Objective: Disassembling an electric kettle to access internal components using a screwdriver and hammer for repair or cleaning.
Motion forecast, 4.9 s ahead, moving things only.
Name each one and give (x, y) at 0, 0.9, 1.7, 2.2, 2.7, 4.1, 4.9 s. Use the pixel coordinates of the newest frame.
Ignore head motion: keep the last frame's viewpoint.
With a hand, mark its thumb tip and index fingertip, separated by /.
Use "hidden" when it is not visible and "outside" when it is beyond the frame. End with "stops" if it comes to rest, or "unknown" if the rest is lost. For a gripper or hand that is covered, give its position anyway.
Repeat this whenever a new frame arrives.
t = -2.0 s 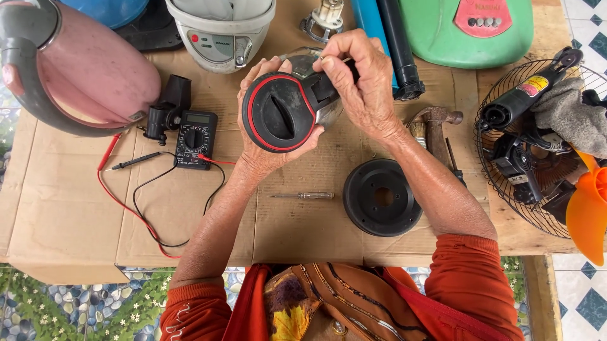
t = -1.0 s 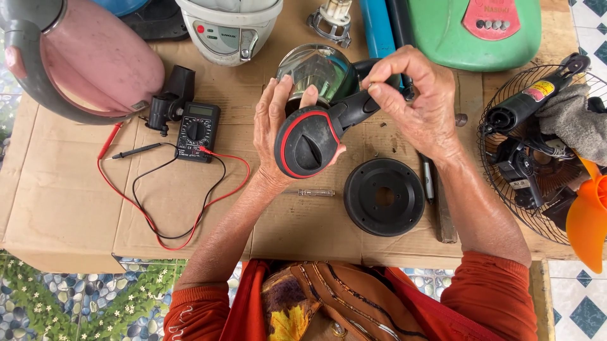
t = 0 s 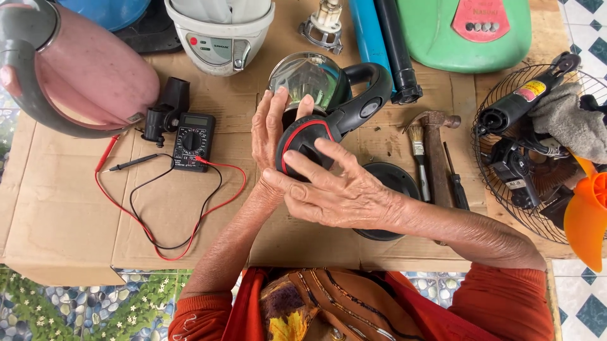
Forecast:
black kettle lid with red ring: (306, 147) hidden (369, 89) (391, 68) (338, 166) (269, 231) (274, 226)
left hand: (310, 114)/(310, 95) (345, 129)/(309, 81) (345, 122)/(307, 73) (347, 119)/(308, 70) (351, 110)/(307, 63) (339, 106)/(292, 58) (338, 110)/(290, 61)
right hand: (304, 185)/(290, 187) (349, 160)/(346, 170) (407, 100)/(422, 108) (429, 71)/(444, 70) (360, 94)/(362, 93) (272, 222)/(276, 221) (282, 211)/(280, 210)

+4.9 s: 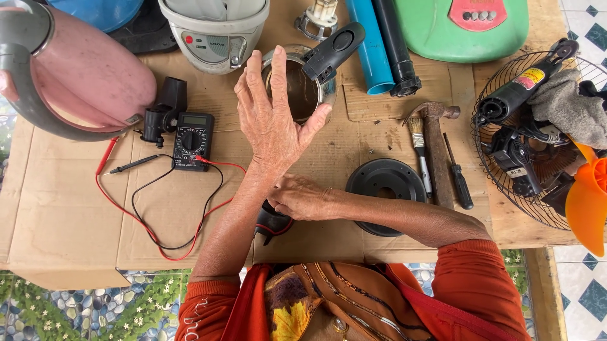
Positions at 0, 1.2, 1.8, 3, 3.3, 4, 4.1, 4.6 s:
black kettle lid with red ring: (273, 218) (305, 187) stops
left hand: (332, 101)/(282, 53) (335, 109)/(284, 55) (345, 127)/(306, 79) (349, 118)/(309, 73) (348, 118)/(309, 72) (350, 117)/(311, 70) (351, 114)/(310, 69) (356, 117)/(310, 71)
right hand: (282, 206)/(280, 205) (321, 167)/(320, 162) (362, 107)/(366, 97) (350, 87)/(352, 83) (349, 88)/(349, 83) (349, 87)/(351, 83) (350, 87)/(352, 83) (359, 79)/(360, 83)

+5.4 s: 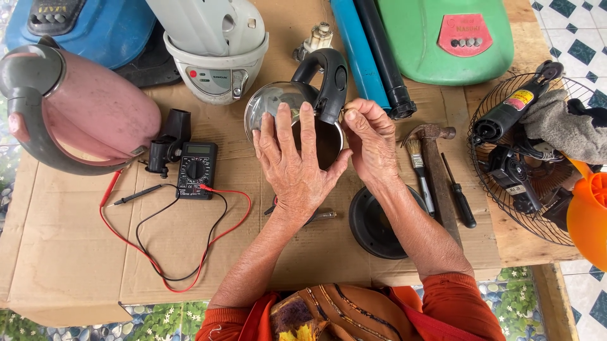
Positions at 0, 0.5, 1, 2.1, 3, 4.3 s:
stainless steel kettle with black handle: (297, 120) (296, 120) (296, 120) (295, 119) (292, 117) (310, 122)
left hand: (351, 146)/(308, 107) (350, 145)/(309, 108) (349, 146)/(308, 108) (349, 144)/(305, 106) (345, 141)/(313, 93) (348, 137)/(308, 95)
right hand: (348, 117)/(350, 111) (347, 121)/(349, 113) (340, 122)/(345, 117) (344, 117)/(344, 116) (333, 106)/(339, 105) (368, 164)/(368, 161)

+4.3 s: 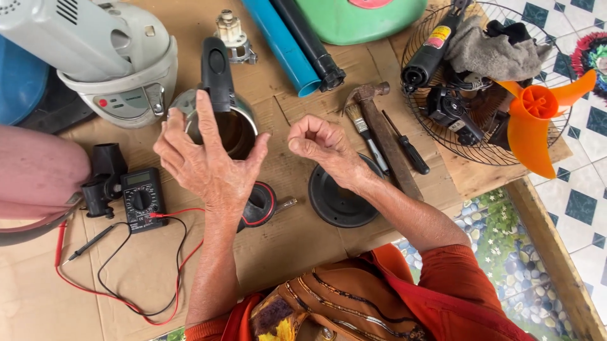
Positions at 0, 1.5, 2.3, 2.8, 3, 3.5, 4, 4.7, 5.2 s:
stainless steel kettle with black handle: (218, 121) (213, 126) (205, 126) (200, 130) (199, 131) (202, 138) (207, 140) (212, 143) (210, 138)
left hand: (266, 126)/(203, 94) (268, 141)/(207, 112) (263, 141)/(198, 113) (262, 142)/(195, 114) (261, 143)/(193, 118) (261, 147)/(201, 120) (262, 146)/(206, 119) (259, 144)/(195, 117) (257, 144)/(194, 117)
right hand: (294, 148)/(294, 143) (328, 120)/(325, 120) (338, 136)/(342, 138) (311, 114)/(310, 115) (253, 83)/(260, 85) (210, 94)/(211, 87) (206, 107)/(196, 100) (187, 120)/(181, 102) (209, 123)/(189, 102)

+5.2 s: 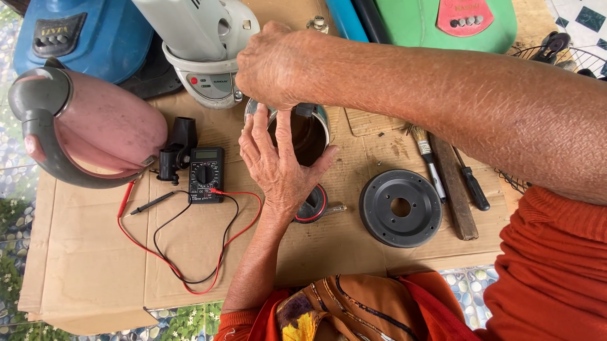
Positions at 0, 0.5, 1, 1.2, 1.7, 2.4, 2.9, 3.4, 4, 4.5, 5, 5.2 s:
stainless steel kettle with black handle: (294, 128) (290, 124) (293, 124) (289, 121) (291, 122) (290, 119) (288, 120) (282, 120) stops
black-handled screwdriver: (469, 178) (469, 178) (469, 178) (469, 178) (469, 178) (469, 178) (469, 178) (459, 179) (475, 172) (460, 176) (454, 181) (454, 181)
right hand: (294, 114)/(282, 91) (296, 91)/(290, 87) (285, 96)/(280, 86) (291, 90)/(285, 86) (300, 89)/(302, 87) (456, 132)/(457, 132) (486, 184)/(492, 180) (471, 199)/(484, 195) (491, 183)/(503, 175) (479, 188)/(485, 183) (334, 209)/(335, 201) (335, 209)/(336, 203)

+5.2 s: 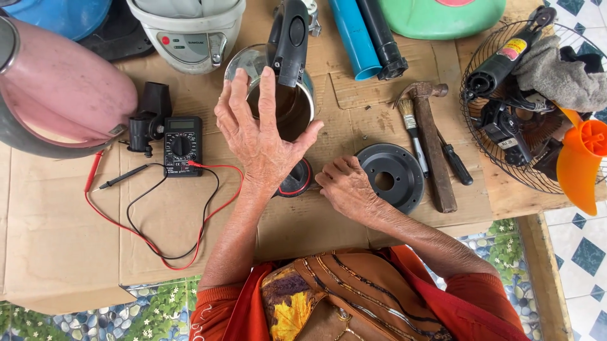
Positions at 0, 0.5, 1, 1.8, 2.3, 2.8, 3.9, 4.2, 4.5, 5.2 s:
stainless steel kettle with black handle: (273, 87) (277, 89) (281, 88) (289, 90) (297, 94) stops
clear-handled tester screwdriver: (315, 187) (322, 190) (430, 108) (462, 89) (422, 93) (413, 91) (382, 107) (380, 114) stops
left hand: (321, 115)/(270, 71) (324, 112)/(274, 64) (329, 121)/(292, 69) (341, 132)/(310, 80) (353, 139)/(328, 91) (355, 139)/(331, 92) (358, 138)/(331, 90) (355, 138)/(331, 89) (352, 131)/(334, 87) (350, 131)/(334, 88)
right hand: (325, 188)/(326, 182) (334, 194)/(332, 182) (471, 118)/(483, 95) (487, 104)/(530, 80) (415, 102)/(462, 85) (403, 101)/(447, 79) (385, 121)/(403, 119) (381, 138)/(383, 118) (369, 146)/(395, 130) (376, 156)/(386, 129)

